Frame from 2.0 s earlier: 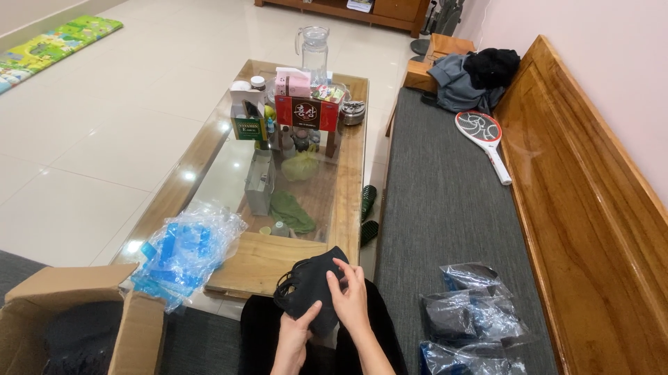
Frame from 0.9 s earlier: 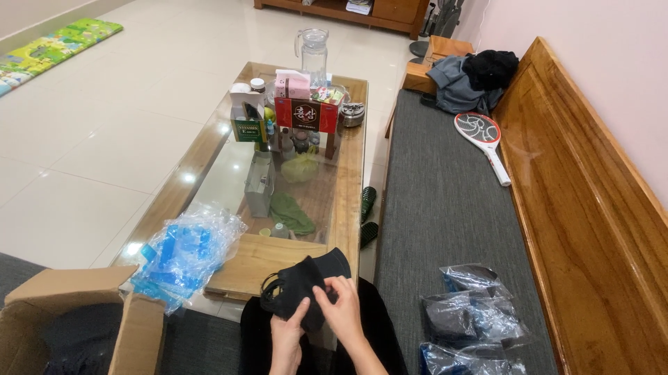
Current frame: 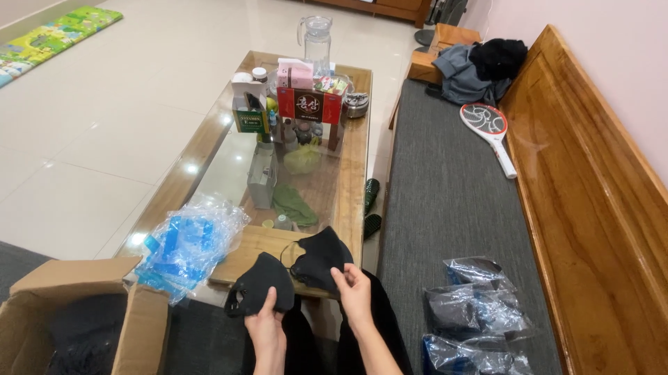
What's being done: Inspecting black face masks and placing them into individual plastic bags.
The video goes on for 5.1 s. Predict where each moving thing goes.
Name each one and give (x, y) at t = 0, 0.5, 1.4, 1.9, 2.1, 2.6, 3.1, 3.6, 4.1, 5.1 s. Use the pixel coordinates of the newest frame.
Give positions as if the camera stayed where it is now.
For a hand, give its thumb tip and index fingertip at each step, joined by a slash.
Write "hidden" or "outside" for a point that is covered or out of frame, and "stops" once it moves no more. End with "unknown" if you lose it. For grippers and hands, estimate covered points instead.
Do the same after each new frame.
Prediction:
stack of black face masks: (261, 286) (267, 285) (282, 287) (282, 287) (284, 287) (290, 286) (312, 293) (311, 294) (276, 291) (268, 286)
black face mask: hidden hidden hidden hidden hidden hidden (307, 292) (307, 291) (284, 280) (328, 265)
left hand: (269, 292)/(263, 284) (276, 292)/(270, 285) (292, 295)/(288, 288) (293, 294)/(292, 288) (293, 294)/(292, 287) (298, 293)/(300, 290) (322, 305)/(322, 297) (321, 306)/(320, 299) (296, 291)/(294, 287) (274, 293)/(273, 288)
right hand: (334, 272)/(334, 274) (342, 275)/(349, 269) (338, 279)/(349, 263) (337, 279)/(346, 266) (337, 280)/(345, 265) (338, 275)/(337, 266) (327, 275)/(330, 261) (328, 276)/(328, 269) (305, 298)/(308, 289) (344, 277)/(350, 271)

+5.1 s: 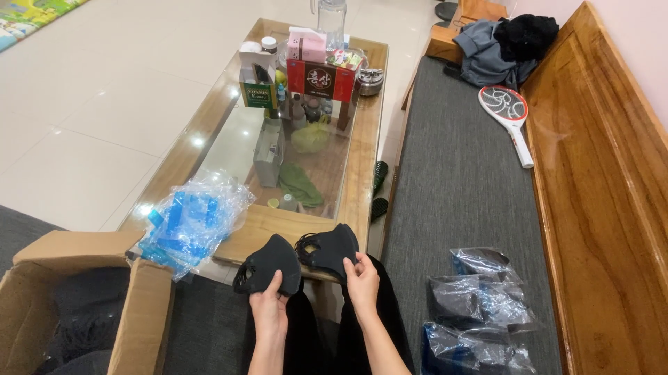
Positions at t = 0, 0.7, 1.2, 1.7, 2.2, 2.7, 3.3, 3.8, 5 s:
stack of black face masks: (270, 267) (280, 267) (284, 266) (292, 268) (306, 273) (315, 282) (288, 273) (284, 271) (272, 267)
black face mask: hidden hidden hidden hidden (309, 272) (317, 278) (300, 265) (297, 260) (331, 250)
left hand: (276, 274)/(276, 269) (287, 275)/(290, 271) (288, 274)/(291, 271) (297, 277)/(303, 277) (311, 283)/(312, 276) (324, 294)/(324, 286) (305, 279)/(305, 274) (301, 277)/(297, 267) (281, 276)/(280, 270)
right hand: (347, 262)/(353, 256) (344, 264)/(356, 250) (343, 264)/(350, 252) (344, 265)/(350, 253) (337, 257)/(340, 245) (334, 263)/(336, 260) (313, 279)/(320, 268) (319, 272)/(321, 262) (346, 266)/(359, 249)

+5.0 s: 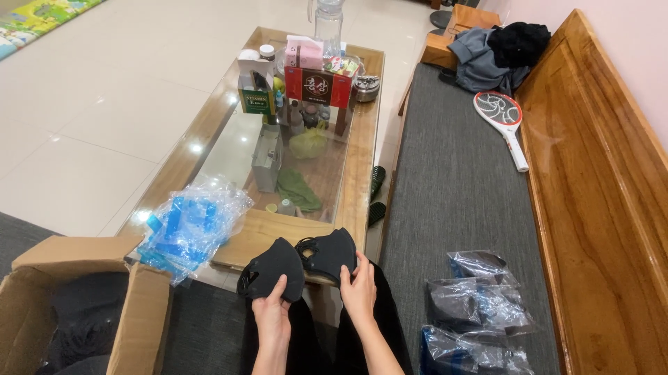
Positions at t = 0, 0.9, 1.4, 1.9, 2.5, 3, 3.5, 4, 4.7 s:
stack of black face masks: (272, 271) (287, 271) (288, 271) (292, 272) (314, 286) (302, 285) (280, 276) (259, 270) (280, 278)
black face mask: hidden hidden hidden hidden (317, 280) (313, 275) (294, 263) (331, 248) (333, 253)
left hand: (281, 280)/(280, 273) (293, 281)/(295, 277) (293, 280)/(296, 275) (296, 280)/(300, 276) (322, 296)/(323, 288) (314, 289)/(313, 285) (300, 281)/(298, 274) (264, 277)/(265, 275) (288, 284)/(290, 279)
right hand: (345, 269)/(359, 253) (336, 273)/(348, 257) (335, 273)/(348, 257) (341, 268)/(348, 256) (338, 267)/(339, 258) (327, 274)/(331, 271) (311, 285)/(314, 280) (347, 264)/(345, 260) (342, 269)/(353, 250)

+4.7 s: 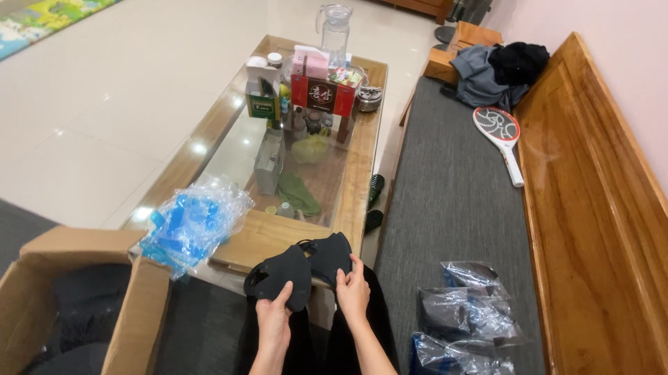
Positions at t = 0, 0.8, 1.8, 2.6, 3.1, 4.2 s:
stack of black face masks: (281, 279) (290, 294) (289, 298) (292, 299) (273, 292) (283, 294)
black face mask: hidden (295, 309) (303, 308) (319, 307) (341, 273) (335, 271)
left hand: (288, 286)/(290, 281) (304, 302)/(303, 291) (310, 301)/(299, 290) (310, 305)/(312, 296) (279, 301)/(282, 295) (291, 305)/(293, 297)
right hand: (342, 273)/(353, 256) (345, 287)/(340, 280) (319, 312)/(327, 301) (332, 307)/(331, 301) (352, 273)/(353, 272) (346, 278)/(353, 270)

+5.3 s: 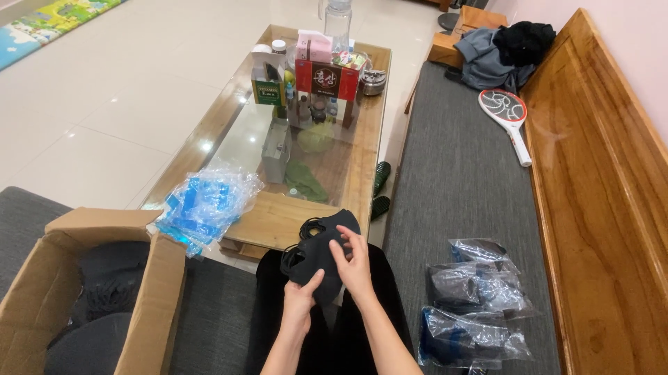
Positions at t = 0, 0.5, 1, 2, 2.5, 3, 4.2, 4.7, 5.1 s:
stack of black face masks: (312, 267) (301, 265) (287, 262) (282, 262) (287, 261) (300, 262) (311, 271) (307, 270) (282, 265)
black face mask: (316, 261) (314, 258) (301, 250) (322, 239) (336, 235) stops
black face mask: hidden hidden hidden hidden hidden hidden (314, 269) (314, 266) (296, 255)
left hand: (319, 274)/(320, 267) (315, 272)/(315, 266) (302, 268)/(301, 262) (289, 270)/(290, 263) (295, 270)/(303, 278) (307, 271)/(308, 266) (320, 277)/(322, 272) (316, 275)/(318, 272) (297, 267)/(301, 269)
right hand: (332, 245)/(337, 229) (324, 257)/(327, 252) (321, 262)/(321, 255) (348, 250)/(357, 237) (348, 249)/(355, 237) (340, 248)/(340, 240) (332, 253)/(334, 241) (328, 256)/(331, 241) (311, 275)/(312, 264)

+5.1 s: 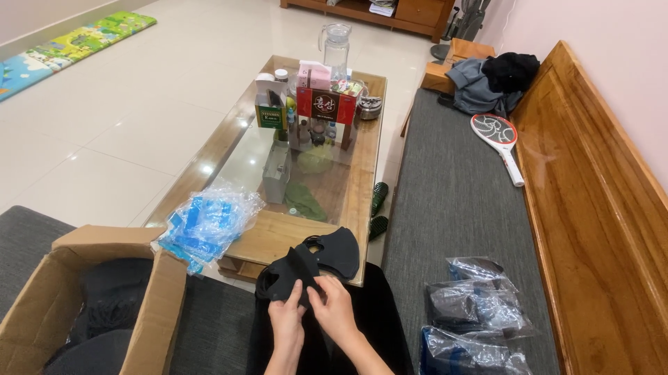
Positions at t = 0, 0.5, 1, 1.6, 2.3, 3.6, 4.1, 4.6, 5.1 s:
stack of black face masks: (282, 282) (278, 276) (274, 277) (284, 278) (288, 279) (307, 284) (281, 281) (288, 285) (282, 280)
black face mask: (296, 271) (319, 249) (330, 250) (337, 250) (337, 250) (337, 250) (337, 250) (337, 250) hidden
black face mask: hidden hidden hidden hidden hidden (311, 278) (291, 269) (315, 247) (332, 252)
left hand: (297, 284)/(300, 286) (287, 285)/(288, 280) (282, 286)/(285, 294) (292, 287)/(295, 281) (297, 288)/(300, 285) (317, 289)/(306, 306) (293, 283)/(296, 296) (295, 286)/(297, 283) (287, 287)/(285, 309)
right hand: (310, 292)/(312, 281) (336, 261)/(335, 260) (347, 261)/(355, 254) (344, 264)/(358, 248) (343, 263)/(353, 253) (323, 268)/(328, 262) (306, 289)/(309, 282) (329, 268)/(327, 266) (346, 267)/(352, 258)

